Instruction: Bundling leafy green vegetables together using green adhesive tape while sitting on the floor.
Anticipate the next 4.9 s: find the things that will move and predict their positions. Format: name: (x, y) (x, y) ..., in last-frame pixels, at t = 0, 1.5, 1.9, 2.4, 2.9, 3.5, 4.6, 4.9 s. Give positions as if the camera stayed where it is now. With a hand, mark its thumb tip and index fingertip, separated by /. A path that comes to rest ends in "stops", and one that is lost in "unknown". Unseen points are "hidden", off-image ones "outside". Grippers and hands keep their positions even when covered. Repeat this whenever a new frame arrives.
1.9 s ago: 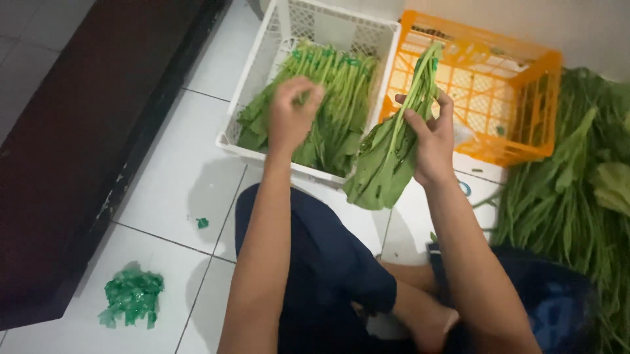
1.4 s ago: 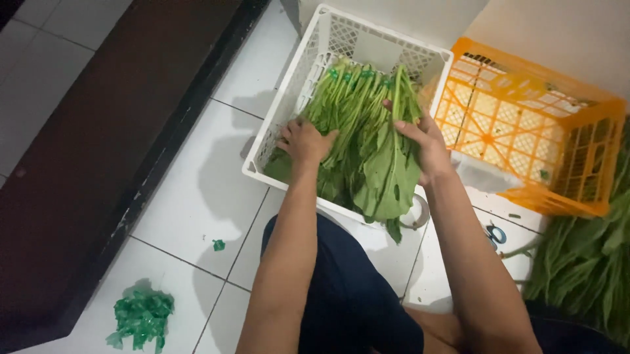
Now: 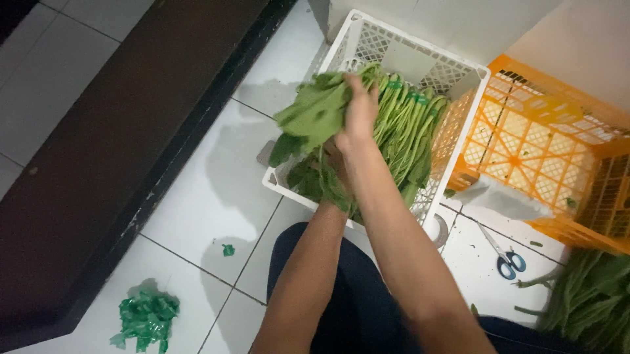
taped bundle of leafy greens: (330, 106) (329, 119) (328, 136) stops
left hand: (359, 172)/(339, 146) (347, 147)/(324, 149) (359, 154)/(347, 125) (374, 168)/(357, 136) (412, 241)/(417, 217) (416, 232)/(409, 216) (427, 296)/(430, 292) (419, 292)/(427, 294)
right hand: (346, 72)/(372, 82) (314, 146)/(315, 144) (363, 181)/(365, 150) (486, 320)/(494, 298) (482, 345)/(477, 325) outside/(486, 339) outside/(553, 333) outside

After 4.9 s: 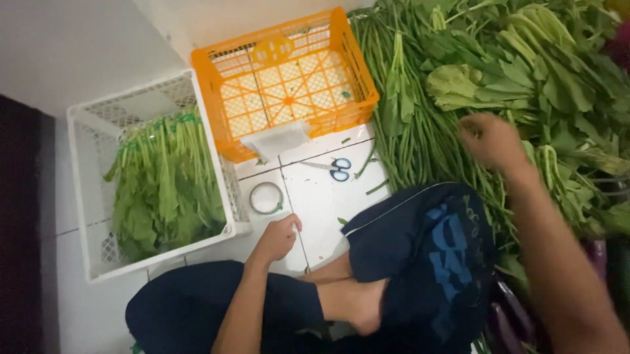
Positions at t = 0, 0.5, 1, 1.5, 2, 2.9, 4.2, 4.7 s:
loose bunch of leafy greens: (551, 54) (551, 54) (559, 37) (566, 51) (512, 55) (298, 209) (352, 214) (351, 198)
left hand: (291, 235)/(298, 231) (284, 237)/(299, 229) (284, 236)/(296, 230) (293, 229)/(303, 229) (302, 226)/(309, 219) (288, 200)/(290, 191) (298, 207)/(294, 187) (290, 208)/(284, 187)
right hand: (463, 134)/(462, 125) (543, 52)/(557, 37) (508, 58)/(537, 37) (540, 47)/(564, 22) (486, 85)/(463, 33) (294, 172)/(294, 159) (356, 210)/(345, 201) (525, 112)/(549, 89)

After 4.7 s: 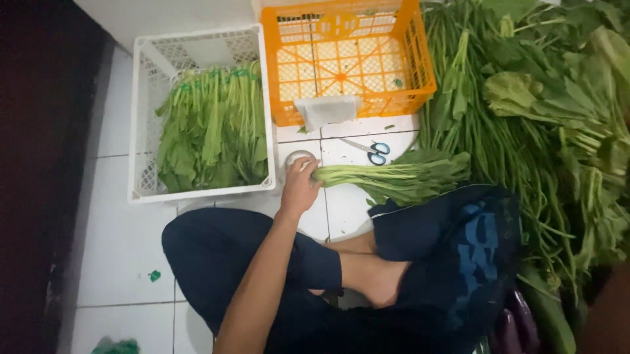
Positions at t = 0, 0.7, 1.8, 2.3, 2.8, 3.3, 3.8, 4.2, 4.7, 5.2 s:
loose bunch of leafy greens: (389, 177) (386, 173) (369, 168) (352, 166) (342, 151) (362, 139) (390, 163) (386, 166) stops
left hand: (321, 182)/(319, 162) (324, 171)/(315, 164) (323, 171)/(311, 146) (317, 165)/(304, 152) (343, 137)/(328, 119) (351, 138)/(349, 97) (315, 193)/(322, 168) (319, 190)/(320, 165) (323, 190)/(320, 171) (321, 189)/(318, 171)
right hand: (574, 126)/(603, 106) (355, 170)/(352, 161) (349, 166)/(343, 160) (344, 172)/(343, 163) (354, 163)/(354, 155) (359, 170)/(379, 114) (374, 187)/(367, 168) (368, 185)/(366, 171) (367, 179)/(366, 170) (364, 181)/(367, 170)

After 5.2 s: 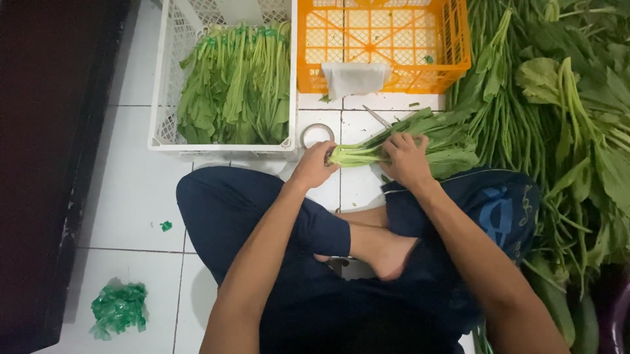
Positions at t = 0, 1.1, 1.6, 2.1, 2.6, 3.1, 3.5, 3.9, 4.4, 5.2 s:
loose bunch of leafy greens: (404, 148) (400, 144) (400, 143) (400, 144) (400, 144) (396, 138) (394, 144) (414, 129) (400, 145) (398, 149)
small leafy green stalk: (494, 54) (494, 54) (494, 54) (494, 54) (494, 54) (494, 54) (494, 54) (494, 54) (494, 54) (526, 17)
left hand: (337, 166)/(335, 146) (335, 156)/(330, 144) (332, 150)/(327, 143) (331, 149)/(325, 142) (330, 144)/(325, 138) (331, 147)/(325, 137) (343, 167)/(345, 146) (335, 160)/(329, 141) (330, 174)/(328, 157) (329, 175)/(328, 161)
right hand: (381, 163)/(386, 151) (377, 165)/(378, 152) (378, 157)/(375, 153) (381, 164)/(384, 151) (388, 164)/(390, 157) (406, 162)/(406, 134) (369, 168)/(364, 123) (391, 140)/(391, 121) (490, 64)/(495, 62) (526, 30)/(534, 29)

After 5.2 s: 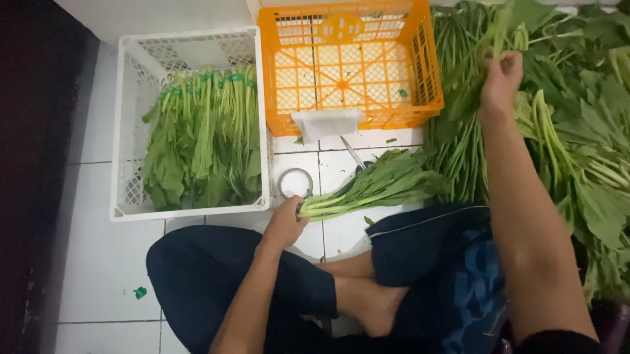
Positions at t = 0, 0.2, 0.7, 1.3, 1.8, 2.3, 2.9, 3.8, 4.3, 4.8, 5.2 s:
loose bunch of leafy greens: (374, 187) (375, 186) (376, 187) (364, 194) (368, 194) (370, 194) (371, 192) (370, 185) (434, 160) (387, 186) (385, 186)
small leafy green stalk: (487, 64) (510, 60) (472, 150) (401, 197) (381, 186) (373, 195) (374, 192) (509, 176) (539, 192) hidden hidden
left hand: (305, 219)/(304, 205) (304, 221)/(304, 206) (305, 222)/(301, 208) (305, 222)/(302, 206) (303, 220)/(303, 203) (304, 224)/(305, 202) (308, 215)/(309, 203) (310, 208)/(311, 194) (331, 194)/(328, 171) (319, 210)/(319, 198) (318, 213)/(321, 203)
right hand: (491, 63)/(498, 62) (505, 57)/(526, 58) (450, 127)/(476, 143) (396, 166)/(412, 151) (364, 193)/(354, 185) (336, 211)/(328, 207) (343, 209)/(339, 201) (506, 160)/(526, 157) (532, 174)/(557, 171) (372, 200)/(369, 191) (352, 208)/(353, 199)

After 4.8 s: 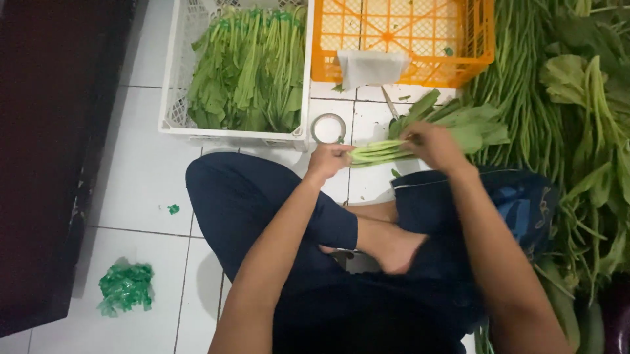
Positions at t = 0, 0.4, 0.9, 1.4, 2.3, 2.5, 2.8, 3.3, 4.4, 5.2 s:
small leafy green stalk: hidden hidden hidden hidden (577, 65) (538, 115) stops
large leafy green stalk: (603, 123) (603, 123) (603, 123) (603, 123) (603, 123) (603, 123) (617, 118) outside (433, 144) (434, 138)
right hand: (407, 147)/(406, 139) (384, 158)/(387, 149) (399, 157)/(397, 147) (417, 153)/(409, 141) (562, 73)/(586, 62) (588, 84)/(604, 80) (585, 101)/(591, 98) outside (397, 154)/(392, 144) (410, 147)/(401, 141)

